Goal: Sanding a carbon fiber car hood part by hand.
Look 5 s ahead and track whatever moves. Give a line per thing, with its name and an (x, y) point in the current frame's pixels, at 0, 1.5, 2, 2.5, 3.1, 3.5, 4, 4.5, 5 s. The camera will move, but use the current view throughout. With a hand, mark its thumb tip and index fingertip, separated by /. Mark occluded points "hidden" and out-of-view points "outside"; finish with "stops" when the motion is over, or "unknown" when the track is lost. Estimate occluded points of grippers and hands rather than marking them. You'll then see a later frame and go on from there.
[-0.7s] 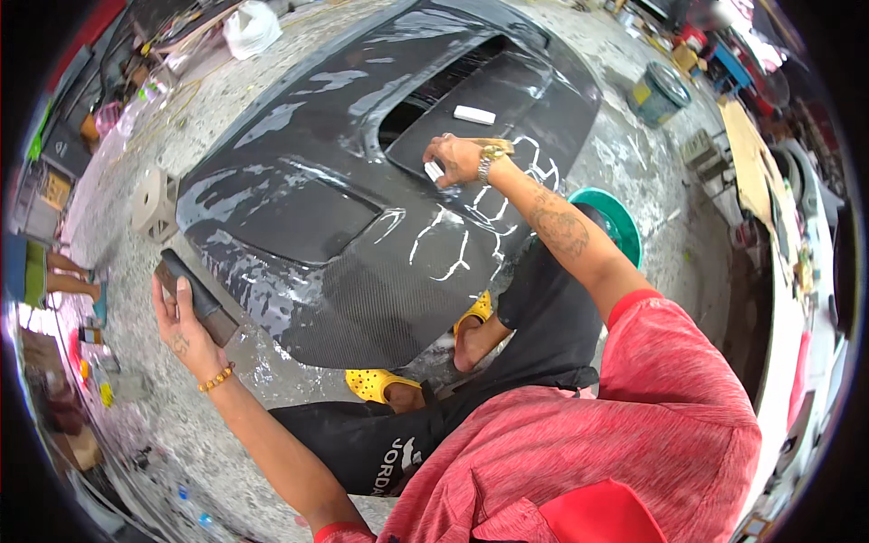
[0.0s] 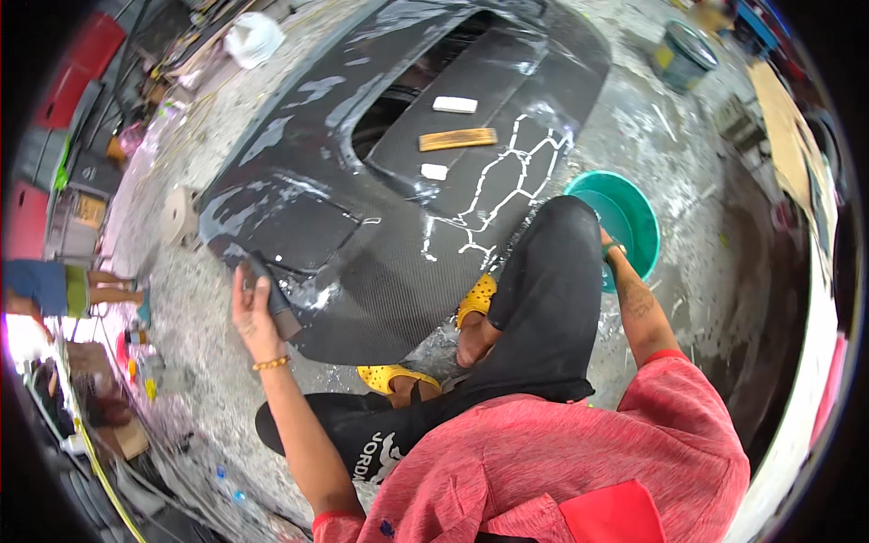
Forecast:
sanding block wrapped in black sandpaper: (266, 295) (391, 222) (378, 249) (371, 250) (381, 265) (387, 269) (394, 286) (308, 191) (306, 191)
left hand: (263, 280)/(241, 266) (368, 209)/(385, 201) (344, 255)/(366, 238) (363, 250)/(345, 231) (361, 255)/(372, 242) (350, 259)/(378, 245) (365, 267)/(393, 245) (315, 191)/(301, 187) (313, 197)/(300, 193)
right hand: (579, 233)/(585, 232) (393, 200)/(385, 177) (399, 191)/(400, 184) (390, 212)/(395, 207) (393, 225)/(390, 218) (396, 227)/(379, 221) (399, 247)/(382, 235) (419, 185)/(421, 166) (455, 148)/(457, 142)

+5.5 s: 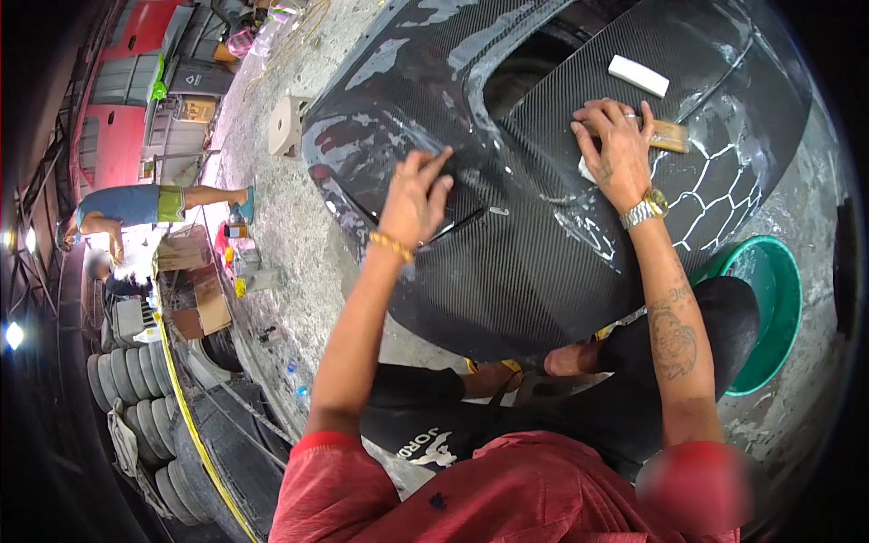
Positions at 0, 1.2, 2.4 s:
left hand: (446, 181)/(448, 153) (474, 202)/(472, 179) (444, 167)/(431, 146)
right hand: (582, 124)/(583, 116) (569, 119)/(568, 108) (558, 117)/(554, 103)

